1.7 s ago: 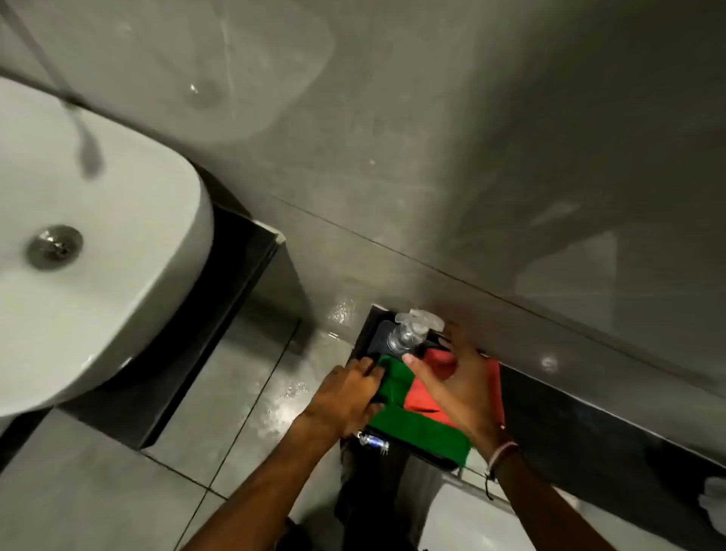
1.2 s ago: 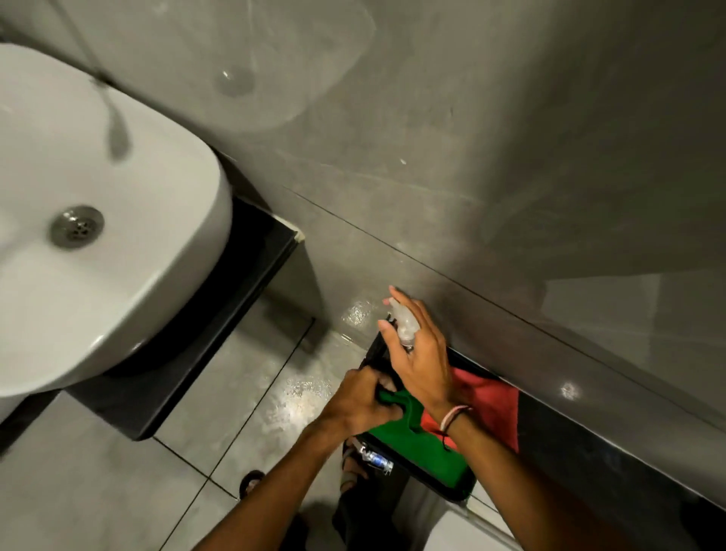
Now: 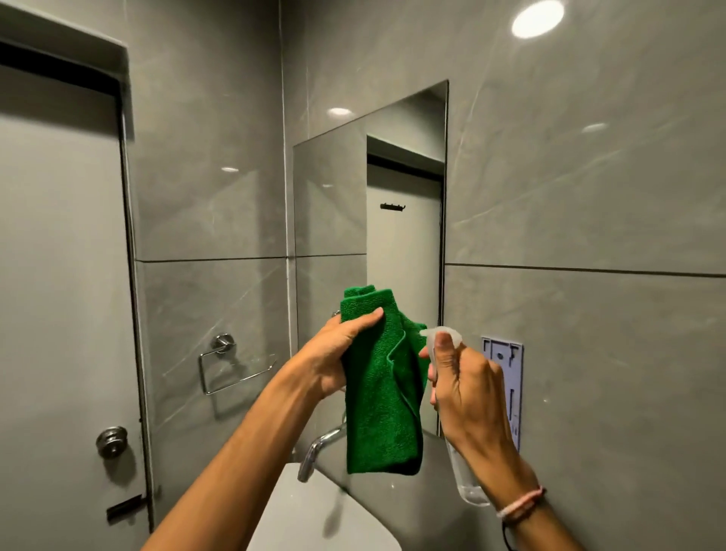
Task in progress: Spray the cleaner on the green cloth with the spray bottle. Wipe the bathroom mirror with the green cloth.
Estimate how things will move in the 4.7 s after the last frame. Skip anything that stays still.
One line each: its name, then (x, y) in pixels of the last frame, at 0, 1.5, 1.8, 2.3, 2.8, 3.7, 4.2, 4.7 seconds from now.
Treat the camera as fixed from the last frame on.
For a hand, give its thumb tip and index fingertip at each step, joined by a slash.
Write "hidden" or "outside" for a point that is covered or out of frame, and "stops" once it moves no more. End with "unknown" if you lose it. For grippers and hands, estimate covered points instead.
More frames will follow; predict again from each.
green cloth: (382, 381) outside outside outside (395, 379) (438, 148) (318, 218) (375, 348)
clear spray bottle: (457, 420) outside outside outside hidden hidden hidden hidden
left hand: (388, 315)/(391, 322) outside outside outside (338, 320)/(372, 315) (438, 139)/(437, 101) (306, 203)/(296, 193) (352, 332)/(339, 320)
right hand: (451, 335)/(416, 349) outside outside outside (391, 328)/(389, 320) (460, 181)/(465, 130) (455, 176)/(461, 123) (448, 191)/(451, 146)

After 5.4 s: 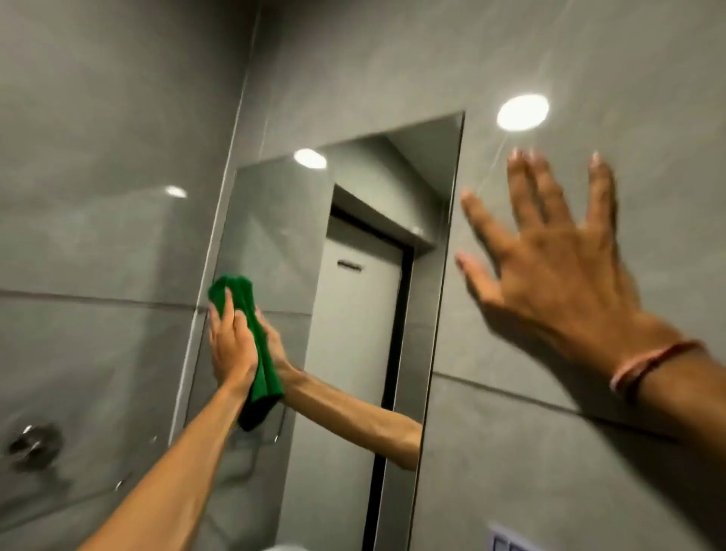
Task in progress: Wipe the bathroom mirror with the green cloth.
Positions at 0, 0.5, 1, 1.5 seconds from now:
green cloth: (254, 347) (365, 481) (572, 188) hidden
left hand: (236, 315)/(224, 293) (367, 438)/(336, 398) (591, 210)/(533, 95) outside
right hand: (468, 251)/(482, 182) (453, 298)/(466, 233) (583, 123)/(586, 135) unknown

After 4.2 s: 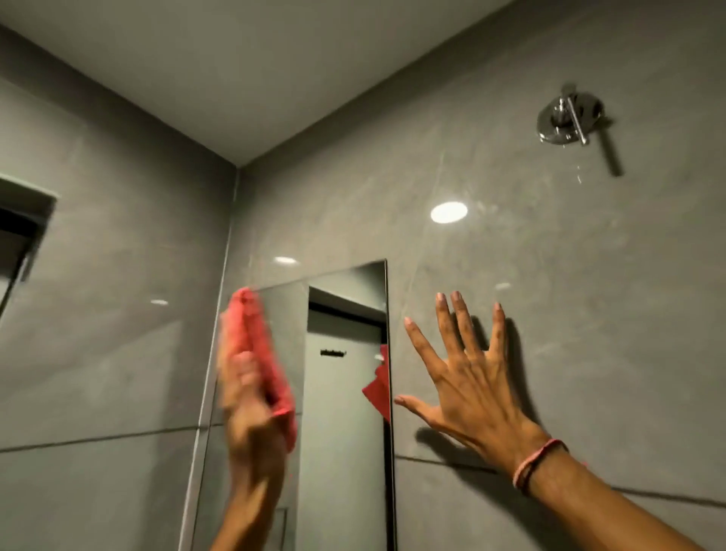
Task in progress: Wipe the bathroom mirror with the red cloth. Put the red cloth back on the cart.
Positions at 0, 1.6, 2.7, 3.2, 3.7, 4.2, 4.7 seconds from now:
red cloth: (261, 364) outside outside (376, 328) (580, 359) outside hidden
left hand: (240, 354)/(224, 306) outside/(237, 543) outside (375, 309)/(360, 286) (596, 404)/(499, 281) outside unknown
right hand: (397, 401)/(414, 320) (382, 350)/(384, 306) (391, 344)/(401, 299) (435, 302)/(435, 289) (585, 333)/(591, 330) unknown

